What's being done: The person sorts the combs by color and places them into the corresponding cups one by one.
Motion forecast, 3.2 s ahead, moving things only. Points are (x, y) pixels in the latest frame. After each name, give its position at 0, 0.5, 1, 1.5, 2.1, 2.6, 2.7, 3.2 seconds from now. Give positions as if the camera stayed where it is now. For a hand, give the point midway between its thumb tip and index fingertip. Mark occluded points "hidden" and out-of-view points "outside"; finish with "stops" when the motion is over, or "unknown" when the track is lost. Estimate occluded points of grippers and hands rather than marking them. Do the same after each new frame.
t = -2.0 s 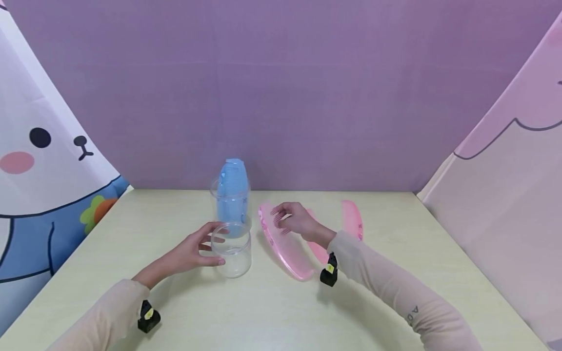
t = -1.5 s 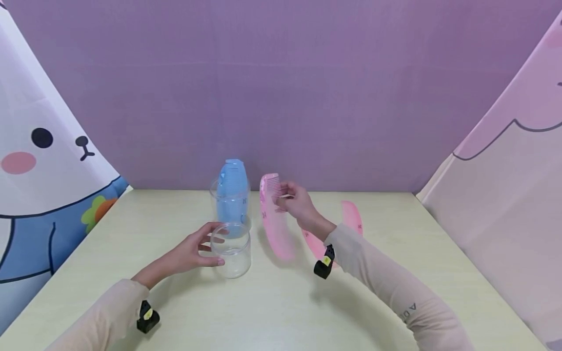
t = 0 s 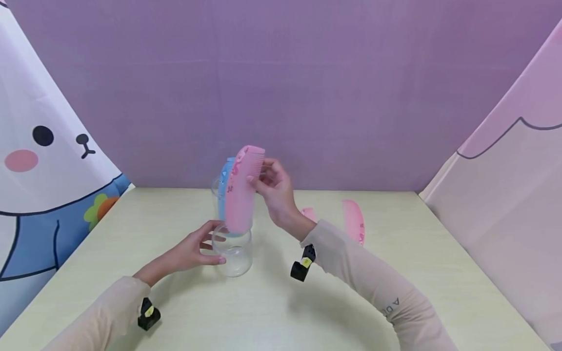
pink comb: (242, 189) (236, 208) (237, 224) (239, 227) stops
right hand: (250, 172) (242, 192) (243, 205) (244, 207) (244, 207) (251, 205) (254, 204) (276, 207)

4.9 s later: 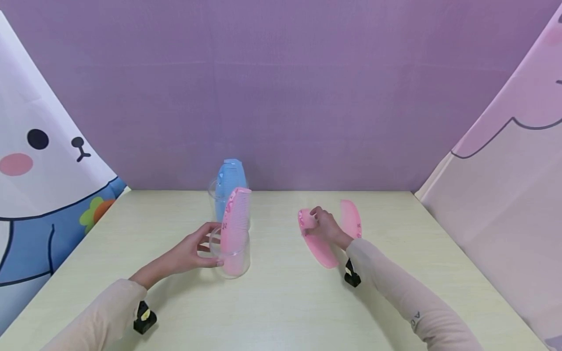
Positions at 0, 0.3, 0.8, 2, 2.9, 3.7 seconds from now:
pink comb: (317, 241) (316, 240) (315, 241) (314, 236) (297, 220) (274, 204)
right hand: (306, 224) (305, 224) (304, 224) (312, 211) (301, 196) (282, 183)

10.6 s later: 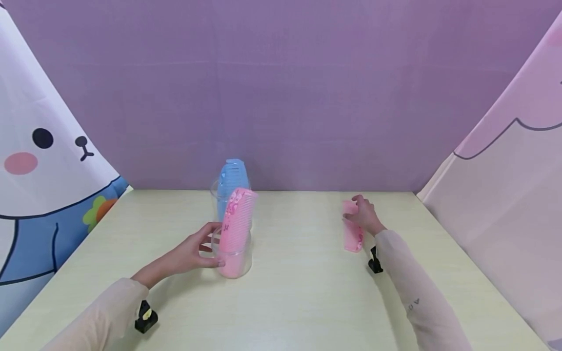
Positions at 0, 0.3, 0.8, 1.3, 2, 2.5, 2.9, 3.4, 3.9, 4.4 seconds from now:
pink comb: (353, 227) (352, 227) (351, 226) (352, 227) (353, 226) (353, 225) (350, 217) (337, 212) (322, 213) (303, 211)
right hand: (348, 208) (348, 210) (349, 211) (349, 210) (352, 208) (356, 203) (355, 197) (342, 192) (325, 189) (307, 189)

